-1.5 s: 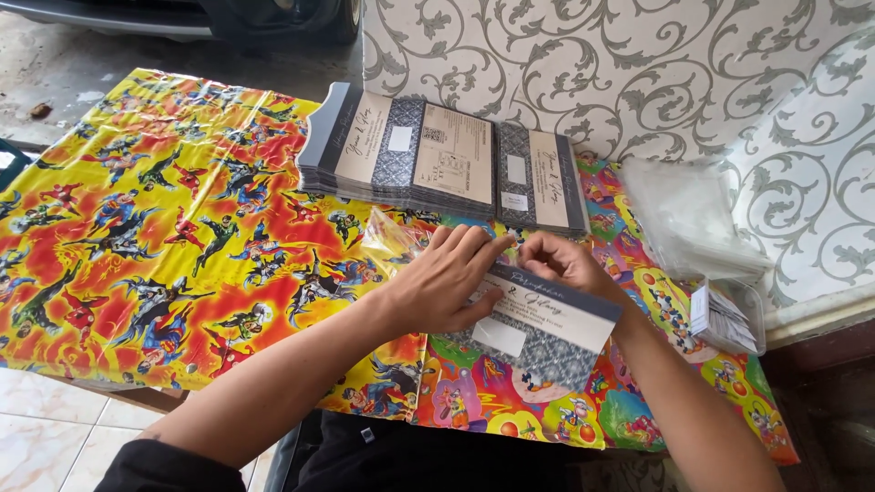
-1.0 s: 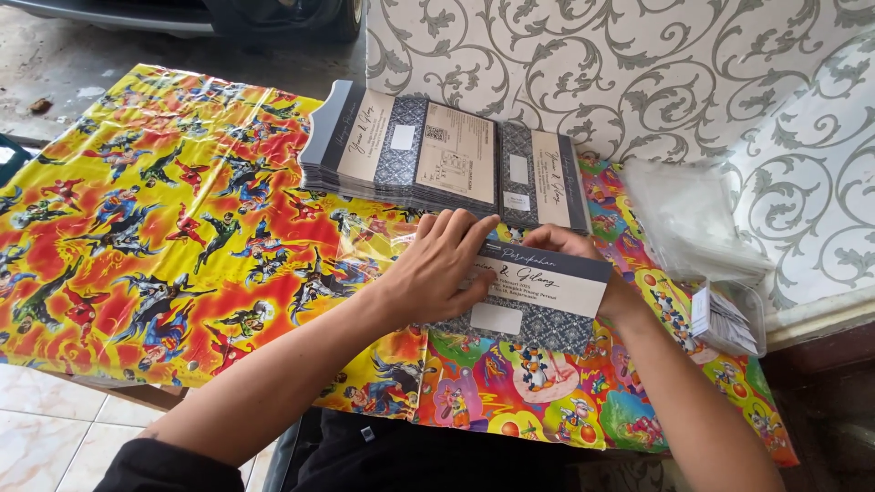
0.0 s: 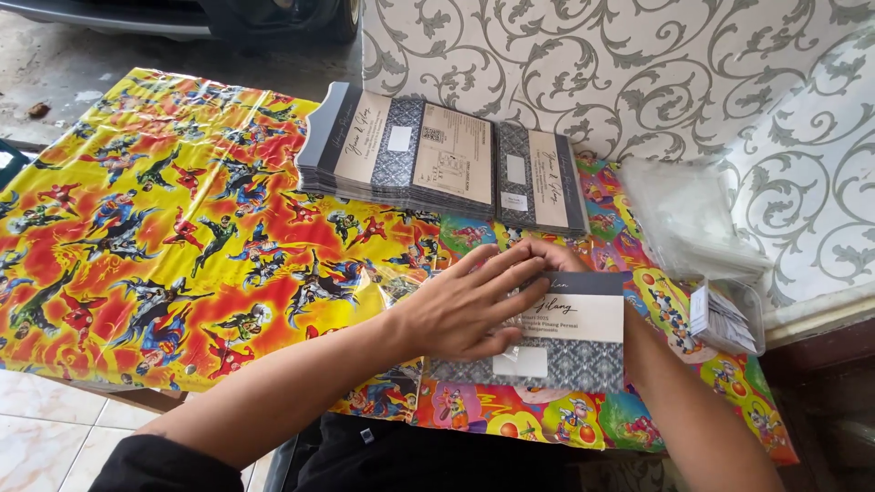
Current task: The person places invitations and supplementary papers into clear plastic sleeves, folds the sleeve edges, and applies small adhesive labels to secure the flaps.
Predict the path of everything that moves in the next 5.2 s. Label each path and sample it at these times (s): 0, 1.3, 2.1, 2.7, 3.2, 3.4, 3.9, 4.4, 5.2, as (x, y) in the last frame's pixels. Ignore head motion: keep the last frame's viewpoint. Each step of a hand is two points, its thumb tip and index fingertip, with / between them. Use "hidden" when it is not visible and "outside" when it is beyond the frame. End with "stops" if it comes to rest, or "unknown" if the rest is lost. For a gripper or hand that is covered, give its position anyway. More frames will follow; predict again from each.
folded grey and beige invitation card: (526, 328) (527, 281) (504, 272) (503, 278) (497, 312) (507, 323) (502, 351) (516, 367) (519, 359)
clear plastic sleeve: (417, 303) (473, 277) (509, 317) (507, 330) (494, 345) (506, 347) (502, 347) (516, 363) (519, 356)
left hand: (518, 330)/(551, 282) (507, 328)/(543, 293) (473, 242)/(478, 237) (475, 249)/(479, 250) (467, 244)/(468, 241) (468, 248)/(469, 247) (466, 236)/(469, 234) (470, 266)/(474, 249) (470, 262)/(478, 242)
right hand: (517, 267)/(508, 263) (532, 247)/(525, 232) (549, 251)/(539, 256) (543, 255)/(540, 253) (540, 254)/(538, 253) (541, 248)/(537, 247) (545, 237)/(537, 246) (536, 245)/(531, 242) (544, 241)/(540, 230)

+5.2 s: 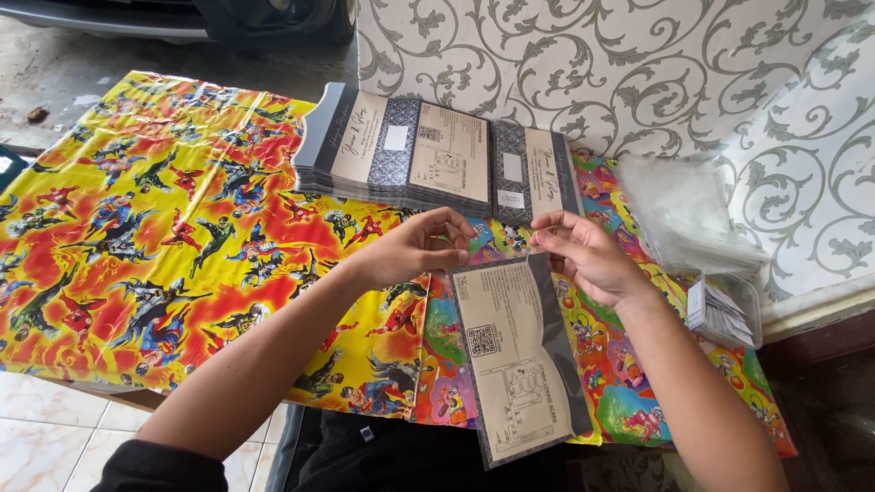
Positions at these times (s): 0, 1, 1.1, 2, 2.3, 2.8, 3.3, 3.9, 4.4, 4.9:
folded grey and beige invitation card: (517, 355) (516, 344) (516, 347) (565, 340) (512, 310) (423, 293) (413, 292) stops
clear plastic sleeve: (517, 353) (516, 341) (516, 345) (565, 340) (516, 309) (428, 293) (419, 292) stops
small white paper slip: hidden hidden hidden hidden hidden hidden hidden (736, 209) (653, 236) (572, 262)
left hand: (467, 259)/(474, 239) (465, 245)/(469, 231) (465, 229)/(473, 223) (500, 314)/(521, 301) (455, 275)/(475, 278) (454, 268)/(460, 258) (475, 314)/(495, 283) (464, 318)/(497, 293) (463, 312)/(486, 285) (464, 312)/(479, 284)
right hand: (541, 239)/(537, 227) (542, 239)/(542, 217) (535, 247)/(535, 221) (633, 233)/(606, 187) (576, 241)/(574, 229) (680, 238)/(686, 229) (716, 305)/(715, 296) (766, 212)/(750, 191) (511, 276)/(498, 281) (495, 292)/(494, 296)

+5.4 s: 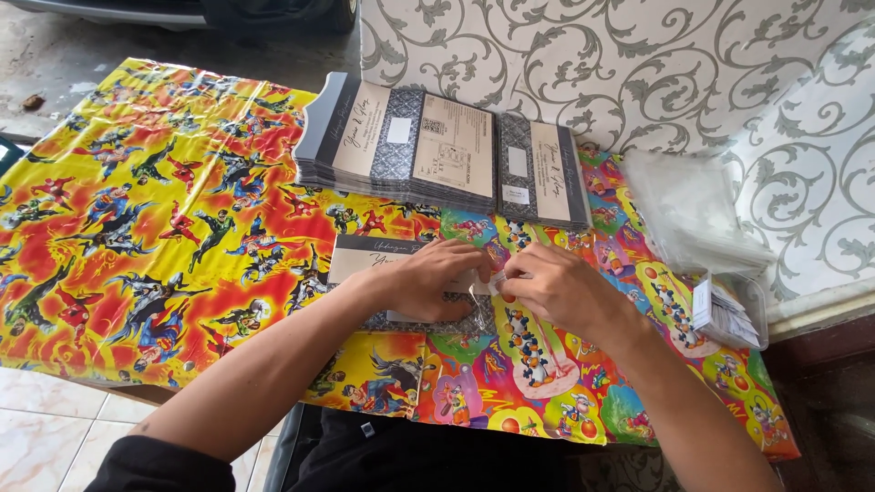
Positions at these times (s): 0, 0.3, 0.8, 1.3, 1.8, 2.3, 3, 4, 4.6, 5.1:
folded grey and beige invitation card: (413, 283) (413, 283) (412, 283) (412, 282) (411, 282) (416, 283) (424, 284) (429, 285) stops
clear plastic sleeve: (418, 283) (419, 283) (418, 283) (418, 282) (417, 282) (421, 283) (429, 284) (434, 285) stops
small white paper slip: (498, 283) (480, 287) (474, 289) (475, 296) (472, 290) (477, 301) (486, 306) (489, 311) (493, 311) (495, 305)
left hand: (469, 312)/(486, 283) (470, 312)/(485, 283) (469, 314)/(493, 288) (482, 315)/(488, 296) (488, 310)/(485, 281) (486, 312)/(487, 281) (494, 305)/(490, 279) stops
right hand: (513, 291)/(509, 293) (499, 292)/(492, 297) (513, 280)/(503, 284) (506, 292)/(492, 278) (504, 282)/(489, 260) (509, 276)/(497, 270) (495, 287)/(487, 247) (507, 259)/(501, 256) (510, 261)/(505, 260) (526, 258)/(525, 258)

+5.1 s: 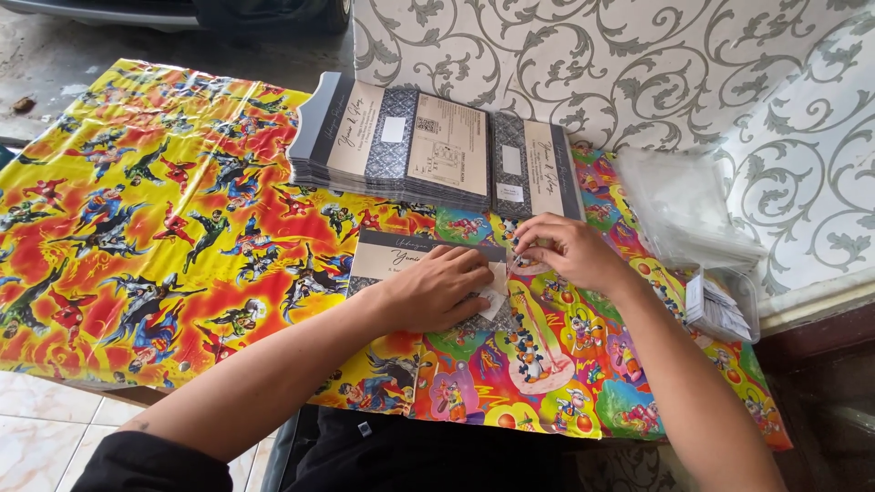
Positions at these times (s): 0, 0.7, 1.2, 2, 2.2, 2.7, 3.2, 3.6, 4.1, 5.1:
left hand: (488, 303)/(484, 285) (491, 309)/(487, 284) (490, 304)/(487, 286) (485, 324)/(494, 297) stops
right hand: (522, 256)/(521, 257) (509, 277)/(508, 273) (520, 264)/(509, 240) (521, 260)/(523, 259) (528, 259)/(523, 257) (523, 251)/(517, 253) (525, 247)/(514, 250) (521, 246)/(516, 252) (524, 264)/(517, 268) (526, 275)/(509, 244)

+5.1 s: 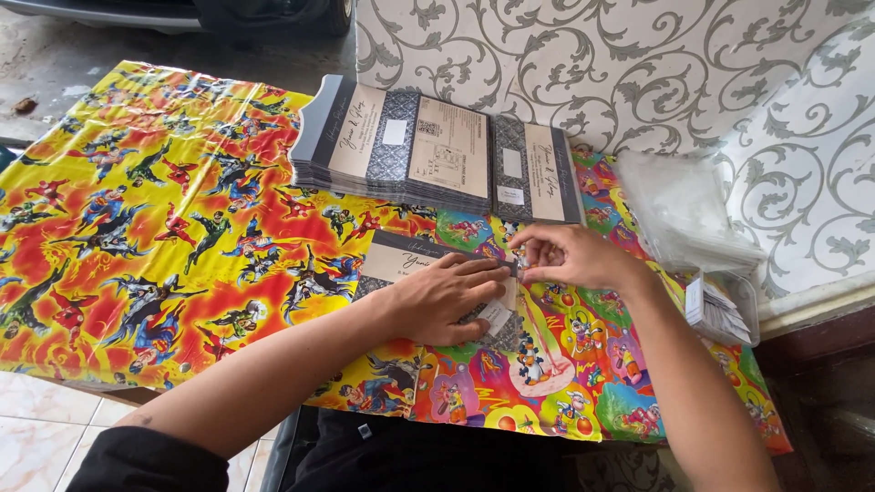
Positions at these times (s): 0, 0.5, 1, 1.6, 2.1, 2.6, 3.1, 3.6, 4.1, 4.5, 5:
folded grey and beige invitation card: (437, 291) (437, 290) (437, 290) (442, 291) (441, 290) (446, 289) (442, 287) (426, 315) stops
clear plastic sleeve: (443, 291) (443, 290) (443, 290) (447, 291) (447, 290) (451, 289) (448, 287) (431, 315) stops
small white paper slip: (495, 317) (496, 316) (496, 316) (498, 321) (498, 321) (501, 326) (500, 319) (485, 325) (480, 324) stops
left hand: (482, 326)/(498, 297) (485, 328)/(490, 299) (485, 322)/(490, 302) (485, 323)/(499, 300) (485, 324)/(498, 302) (486, 329)/(510, 320) (514, 298)/(519, 287) (484, 257)/(479, 247) (476, 256)/(468, 253) (478, 260)/(469, 255) (479, 262)/(472, 259)
right hand: (526, 276)/(508, 246) (506, 274)/(510, 269) (505, 263)/(500, 262) (520, 269)/(508, 266) (536, 282)/(538, 282) (545, 280)/(535, 277) (525, 274)/(523, 269) (512, 262)/(507, 245) (498, 257)/(497, 243) stops

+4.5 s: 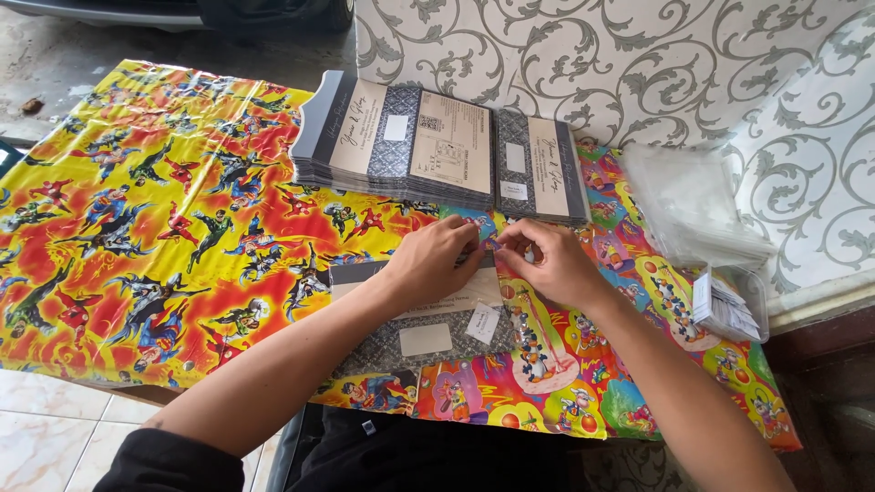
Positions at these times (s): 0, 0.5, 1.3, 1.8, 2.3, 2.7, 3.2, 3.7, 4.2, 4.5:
folded grey and beige invitation card: (422, 313) (422, 313) (427, 320) (420, 321) (423, 322) (426, 307) (507, 326) stops
clear plastic sleeve: (428, 313) (427, 313) (432, 320) (426, 321) (428, 322) (430, 304) (507, 322) (507, 323) stops
small white paper slip: (483, 323) (482, 326) (487, 329) (482, 331) (486, 330) (485, 284) (519, 269) stops
left hand: (480, 257)/(472, 252) (481, 259)/(475, 256) (482, 262)/(476, 256) (476, 265)/(470, 259) (480, 262)/(469, 261) (438, 232)/(438, 230) (456, 244)/(445, 215) (463, 254)/(457, 245) (465, 276)/(458, 264) (456, 278)/(453, 262)
right hand: (499, 252)/(499, 245) (503, 253)/(500, 244) (512, 254)/(505, 233) (510, 257)/(507, 229) (516, 252)/(509, 221) (508, 283)/(498, 243) (529, 255)/(520, 234) (524, 255)/(515, 240) (524, 258)/(518, 254) (541, 268)/(535, 268)

